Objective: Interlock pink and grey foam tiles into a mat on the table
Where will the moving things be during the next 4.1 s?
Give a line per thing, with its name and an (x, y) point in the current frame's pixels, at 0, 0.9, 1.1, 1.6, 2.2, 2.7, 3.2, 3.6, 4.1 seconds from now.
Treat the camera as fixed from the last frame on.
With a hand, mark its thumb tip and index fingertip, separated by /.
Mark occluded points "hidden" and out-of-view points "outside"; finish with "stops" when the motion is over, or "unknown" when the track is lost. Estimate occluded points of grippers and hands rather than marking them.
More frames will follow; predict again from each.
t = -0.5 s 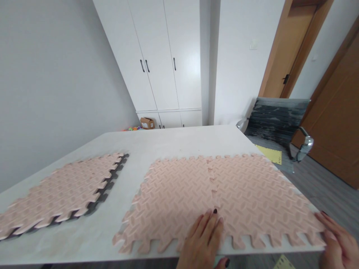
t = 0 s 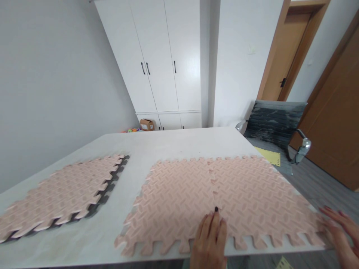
left hand: (230, 243)/(225, 222) (228, 247)/(224, 223) (226, 246)/(224, 225) (227, 246)/(224, 224) (228, 249)/(223, 223) (218, 228)/(221, 220) stops
right hand: (326, 223)/(319, 209) (215, 206)/(210, 188) (213, 192)/(210, 180) (210, 178)/(208, 169) (207, 164)/(209, 156) (206, 163)/(204, 158) (208, 159)/(206, 155) (210, 160)/(205, 157) (212, 163)/(206, 161)

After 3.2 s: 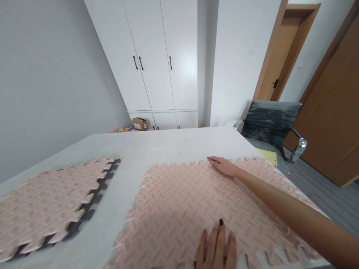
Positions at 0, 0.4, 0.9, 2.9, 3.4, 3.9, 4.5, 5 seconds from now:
pink foam tile: (54, 198) (54, 198) (54, 198) hidden (141, 138) (229, 146) (232, 145) (232, 145)
right hand: (211, 162)/(207, 158) (212, 164)/(207, 160) (215, 166)/(208, 165) (273, 171)/(271, 165) stops

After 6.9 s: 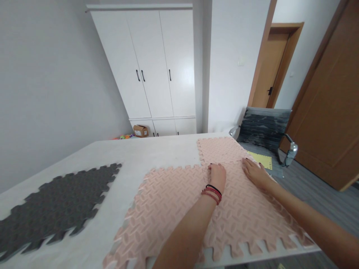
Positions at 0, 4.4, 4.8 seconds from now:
grey foam tile: (66, 199) (180, 151) (179, 153)
left hand: (225, 174)/(221, 168) (156, 169)/(158, 162) (159, 171)/(157, 167)

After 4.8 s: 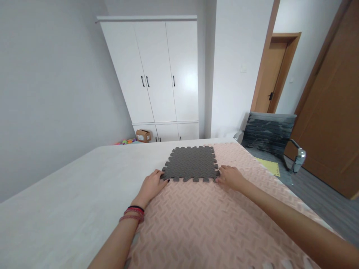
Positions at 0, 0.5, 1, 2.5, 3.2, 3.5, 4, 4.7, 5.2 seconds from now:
grey foam tile: (192, 161) (186, 160) stops
left hand: (167, 180)/(165, 175) (164, 179)/(161, 174) (163, 178)/(160, 174) (174, 186)/(171, 179) stops
right hand: (217, 179)/(219, 172) (207, 170)/(208, 166) (207, 169)/(207, 166) (207, 171)/(209, 169) (175, 186)/(181, 179) (173, 187)/(181, 181) (199, 182)/(198, 176) stops

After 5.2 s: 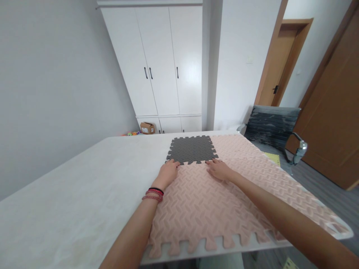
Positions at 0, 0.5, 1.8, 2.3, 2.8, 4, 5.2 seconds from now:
right hand: (208, 168)/(207, 162) (212, 167)/(209, 162) (211, 145)/(210, 143) (207, 141)/(209, 139) unknown

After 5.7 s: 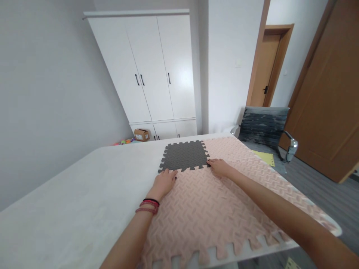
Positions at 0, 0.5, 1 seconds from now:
left hand: (177, 180)/(175, 173) (201, 180)/(200, 171) (229, 193)/(221, 173)
right hand: (212, 168)/(206, 164) (247, 223)/(230, 210) (241, 228)/(226, 216)

